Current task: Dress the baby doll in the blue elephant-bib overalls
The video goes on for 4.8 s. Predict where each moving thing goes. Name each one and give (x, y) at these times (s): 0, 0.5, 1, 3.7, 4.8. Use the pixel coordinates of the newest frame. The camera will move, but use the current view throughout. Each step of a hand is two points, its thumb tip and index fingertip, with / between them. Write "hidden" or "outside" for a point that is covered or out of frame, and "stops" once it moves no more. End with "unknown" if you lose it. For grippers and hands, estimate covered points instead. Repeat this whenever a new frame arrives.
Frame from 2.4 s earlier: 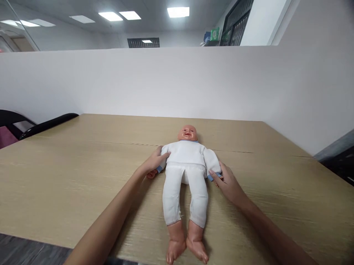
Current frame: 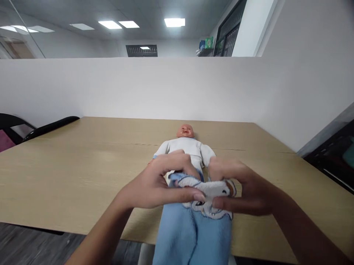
blue elephant-bib overalls: (196, 219) (192, 168) (190, 161) (201, 160) (188, 198)
left hand: (202, 202)/(194, 190) (211, 128)/(206, 128) (197, 141)/(197, 135) (195, 154)/(191, 160) (182, 190)/(179, 180)
right hand: (210, 205)/(222, 197) (208, 162)/(203, 155) (214, 156)/(203, 146) (213, 157)/(197, 149) (191, 192)/(187, 180)

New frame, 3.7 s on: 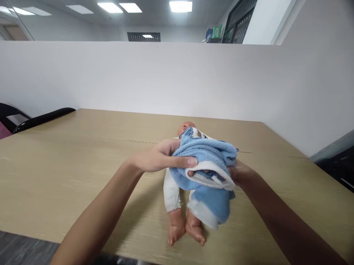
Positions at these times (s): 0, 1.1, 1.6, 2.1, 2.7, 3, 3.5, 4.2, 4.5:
blue elephant-bib overalls: (206, 171) (186, 208) (187, 205) (180, 219) (181, 225) (180, 225) (178, 223) (178, 225) (177, 215)
left hand: (200, 166)/(193, 171) (180, 200)/(178, 187) (181, 202)/(175, 191) (168, 219)/(168, 199) (172, 223)/(174, 211) (168, 218)/(165, 229) (163, 223)/(167, 216) (166, 216)/(166, 199) (163, 210)/(163, 199)
right hand: (221, 169)/(200, 154) (190, 201)/(186, 187) (189, 195)/(187, 178) (182, 214)/(178, 202) (186, 219)/(178, 211) (180, 216)/(173, 210) (182, 218)/(179, 208) (182, 223)/(178, 204) (181, 217)/(183, 201)

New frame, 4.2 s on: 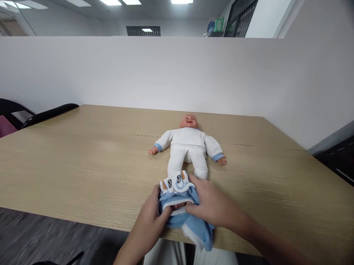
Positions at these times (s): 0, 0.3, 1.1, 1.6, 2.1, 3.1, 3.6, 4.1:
blue elephant-bib overalls: (183, 207) (182, 198) (190, 182) (197, 183) (197, 186) (197, 186) (204, 188) (203, 185)
left hand: (171, 200)/(170, 186) (168, 194)/(168, 185) (172, 176)/(172, 173) (189, 162)/(185, 145) (207, 176)/(202, 175) (203, 177)/(210, 181) (197, 197)/(209, 193) (193, 187)/(200, 184)
right hand: (187, 205)/(182, 189) (186, 200)/(187, 186) (190, 181)/(186, 164) (208, 169)/(202, 161) (212, 184)/(202, 176) (215, 196)/(206, 190) (217, 175)/(208, 174) (230, 188)/(201, 181)

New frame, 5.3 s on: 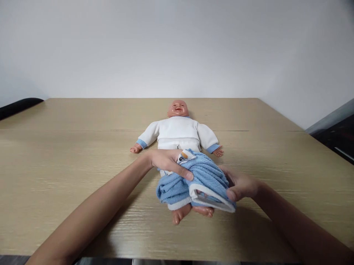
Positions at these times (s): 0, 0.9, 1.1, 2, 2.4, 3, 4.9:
blue elephant-bib overalls: (195, 183) (195, 183) (196, 193) (197, 205) (192, 206) (192, 191) (175, 176)
left hand: (195, 182)/(200, 182) (200, 183)/(198, 182) (199, 188)/(196, 187) (196, 208)/(198, 179) (192, 210)/(195, 180) (186, 198)/(196, 172) (158, 150)/(160, 153)
right hand: (232, 204)/(206, 197) (209, 178)/(205, 165) (204, 199)/(202, 185) (212, 213)/(211, 196) (207, 212)/(203, 196) (204, 197)/(211, 181) (197, 152)/(190, 151)

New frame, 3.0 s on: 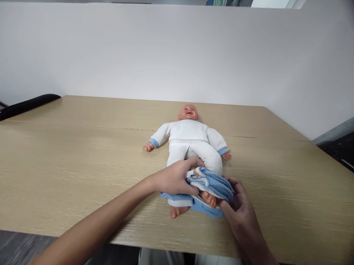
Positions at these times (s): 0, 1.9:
blue elephant-bib overalls: (202, 190) (186, 176)
left hand: (199, 195)/(207, 172) (171, 150)/(171, 153)
right hand: (214, 196)/(220, 182) (207, 154)/(200, 152)

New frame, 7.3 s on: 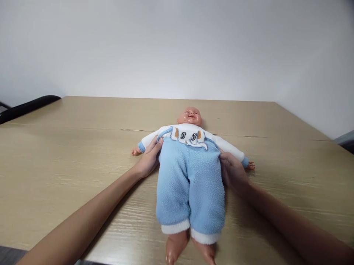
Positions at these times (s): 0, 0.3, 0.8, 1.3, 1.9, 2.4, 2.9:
left hand: (163, 139)/(169, 136) (166, 139)/(170, 135) (167, 140)/(170, 141) (164, 139)/(165, 143) (161, 136)/(161, 137) stops
right hand: (216, 156)/(209, 149) (216, 158)/(213, 151) (216, 157)/(215, 157) (214, 154)/(213, 152) (203, 138)/(205, 138) (167, 124)/(165, 121) (157, 135)/(155, 132)

